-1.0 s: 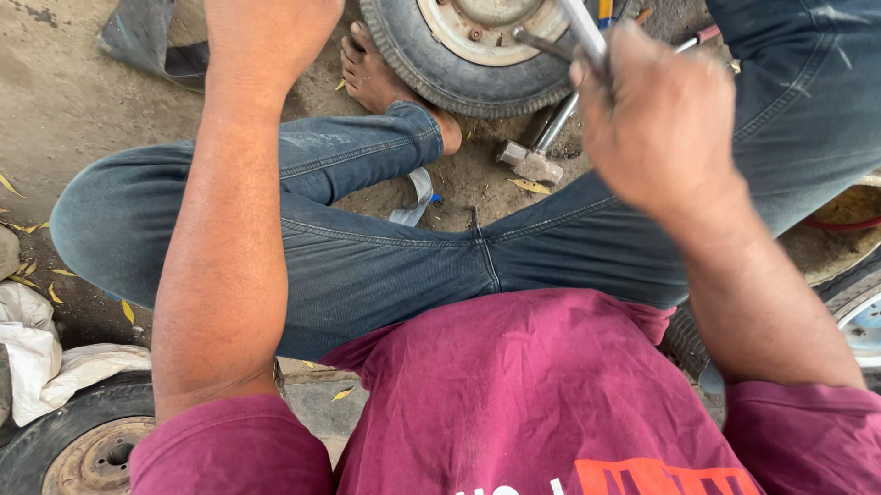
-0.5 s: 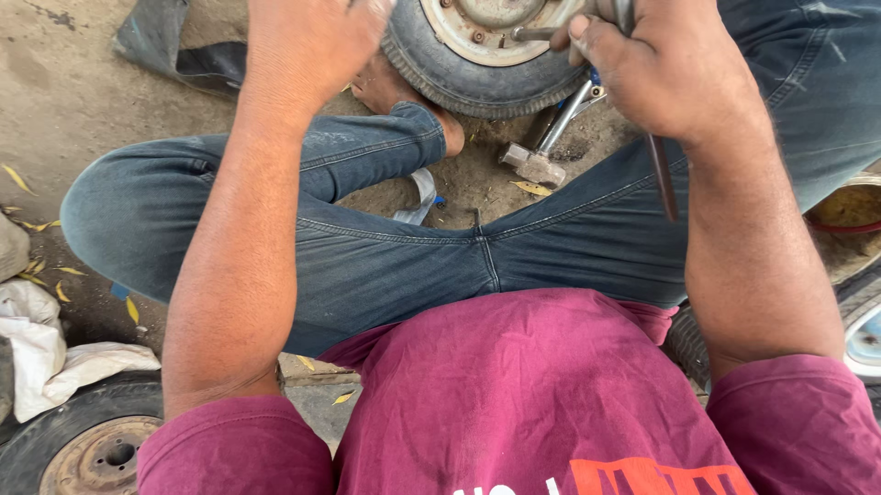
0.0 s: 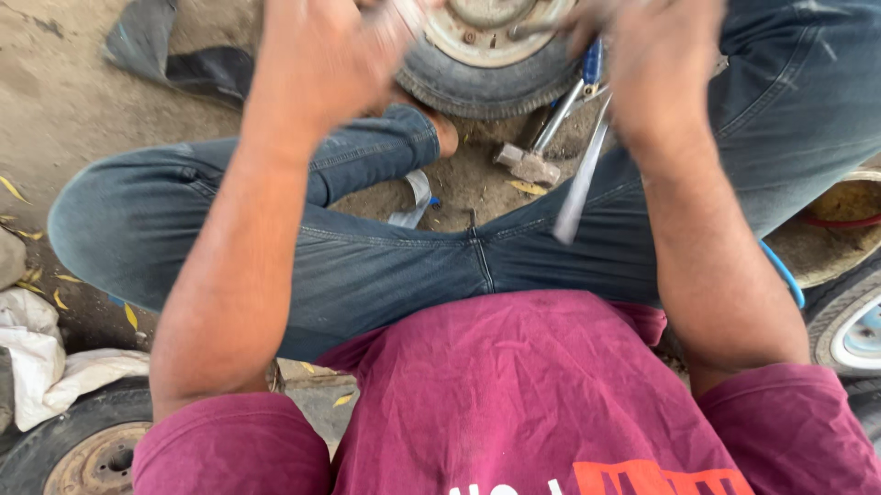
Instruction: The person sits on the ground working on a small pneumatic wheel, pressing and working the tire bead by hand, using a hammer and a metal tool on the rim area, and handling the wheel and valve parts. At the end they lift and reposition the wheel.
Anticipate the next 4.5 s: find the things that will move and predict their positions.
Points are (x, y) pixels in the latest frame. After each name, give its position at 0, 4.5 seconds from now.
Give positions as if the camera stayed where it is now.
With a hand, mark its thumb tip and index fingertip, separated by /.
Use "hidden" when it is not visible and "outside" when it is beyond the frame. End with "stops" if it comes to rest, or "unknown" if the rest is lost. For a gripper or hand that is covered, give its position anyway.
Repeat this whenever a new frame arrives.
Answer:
flat silver metal tire lever: (592, 158) (567, 134)
right hand: (582, 15)/(557, 38) (518, 217)/(529, 219)

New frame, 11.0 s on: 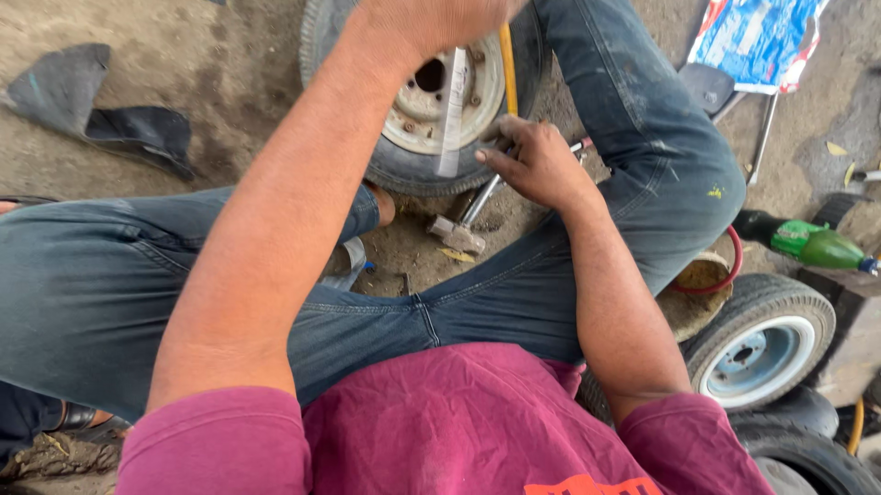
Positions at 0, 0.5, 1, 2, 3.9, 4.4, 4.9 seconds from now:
small wheel with grey tire and cream rim: (427, 89) (427, 89) (427, 89) (427, 89) (427, 89) (427, 89) (411, 78)
flat silver metal tire lever: hidden hidden (408, 64) outside (480, 48) (485, 52) (464, 23)
right hand: (478, 156)/(489, 141) (476, 161)/(486, 143) (468, 163)/(482, 141) outside (470, 59)/(462, 91) (471, 125)/(484, 146) (441, 83)/(431, 90)

